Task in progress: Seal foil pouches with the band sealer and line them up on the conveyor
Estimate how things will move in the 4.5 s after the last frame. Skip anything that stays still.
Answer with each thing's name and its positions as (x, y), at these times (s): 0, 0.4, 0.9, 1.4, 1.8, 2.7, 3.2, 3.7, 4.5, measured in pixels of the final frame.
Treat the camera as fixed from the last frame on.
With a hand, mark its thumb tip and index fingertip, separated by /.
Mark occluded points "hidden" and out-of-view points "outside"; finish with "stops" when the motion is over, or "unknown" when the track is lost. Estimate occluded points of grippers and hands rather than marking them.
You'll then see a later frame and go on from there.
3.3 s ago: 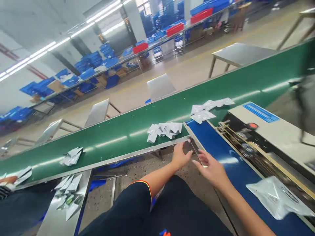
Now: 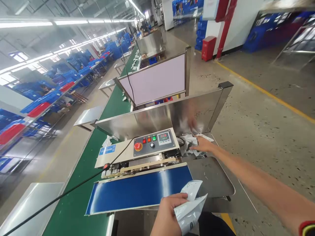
white foil pouch: hidden (195, 179) (194, 187) (185, 185) (188, 182) (189, 188) (198, 185) (182, 178) (143, 184)
white foil pouch: hidden (194, 198) (194, 196) (225, 192) (211, 203) (246, 201) (226, 203) (205, 186) (189, 184)
right hand: (191, 147)/(193, 138) (206, 133)/(205, 136) (203, 186)/(190, 173) (213, 175)/(207, 178) (194, 182)/(193, 185) (219, 173)/(223, 177) (207, 176)/(211, 181) (187, 167)/(191, 170) (194, 179)/(196, 177)

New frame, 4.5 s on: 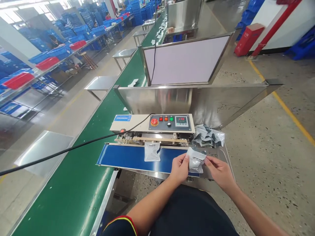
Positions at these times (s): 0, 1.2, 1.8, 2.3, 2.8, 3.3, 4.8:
white foil pouch: (196, 161) (161, 150) (161, 150) (161, 150) hidden hidden hidden
white foil pouch: hidden (205, 125) (210, 159) (192, 154) (166, 151) (143, 149) hidden
white foil pouch: hidden hidden hidden hidden (198, 132) (221, 162) (164, 160)
left hand: (190, 155)/(196, 159) (186, 153)/(185, 151) (199, 153)/(200, 157) (186, 148)/(185, 152) (168, 154)/(170, 154) (211, 156)/(211, 158) (130, 180)/(127, 175)
right hand: (202, 158)/(200, 158) (208, 123)/(208, 126) (213, 162)/(210, 163) (193, 151)/(198, 153) (202, 130)/(202, 133) (224, 154)/(223, 156) (151, 175)/(155, 172)

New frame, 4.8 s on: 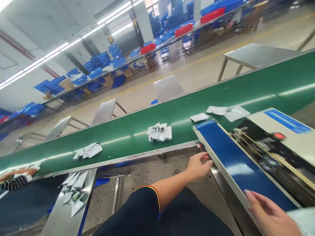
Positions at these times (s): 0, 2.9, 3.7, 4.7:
second bunch of foil pouches: (160, 132) hidden outside outside
left hand: (213, 162)/(209, 154) outside unknown

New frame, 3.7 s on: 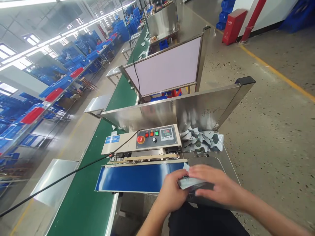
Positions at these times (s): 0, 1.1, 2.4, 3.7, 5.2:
white foil pouch: (190, 178) (163, 179) (163, 173) (109, 174) hidden
white foil pouch: (192, 184) (208, 211) hidden (155, 171) (155, 171)
white foil pouch: hidden hidden hidden (188, 138) (153, 171)
left hand: (191, 187)/(195, 179) (166, 185)/(170, 186) (174, 175)/(173, 169) (175, 175)/(176, 169) (172, 172)/(173, 167)
right hand: (198, 181)/(190, 170) (191, 184)/(195, 185) unknown

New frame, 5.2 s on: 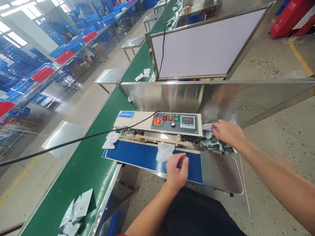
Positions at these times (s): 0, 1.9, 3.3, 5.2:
third bunch of foil pouches: (76, 212) (76, 212) (76, 212) (90, 174)
white foil pouch: (208, 128) (153, 149) (153, 149) hidden
white foil pouch: hidden (234, 168) (154, 149) hidden
left hand: (186, 158)/(186, 154) (221, 160)/(225, 161) (218, 158)/(218, 151) (114, 168)/(110, 164)
right hand: (214, 128)/(215, 132) (230, 162)/(237, 165) unknown

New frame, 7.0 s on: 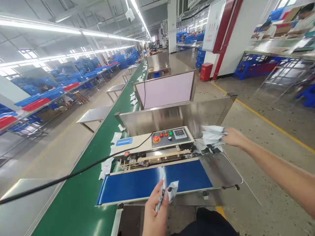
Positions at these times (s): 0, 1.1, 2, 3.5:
white foil pouch: (171, 190) (210, 170) (217, 170) (147, 171)
white foil pouch: (161, 197) (226, 167) hidden (211, 164)
left hand: (166, 193)/(169, 189) (209, 156)/(211, 169) (204, 163)/(209, 172) (203, 157)/(205, 165)

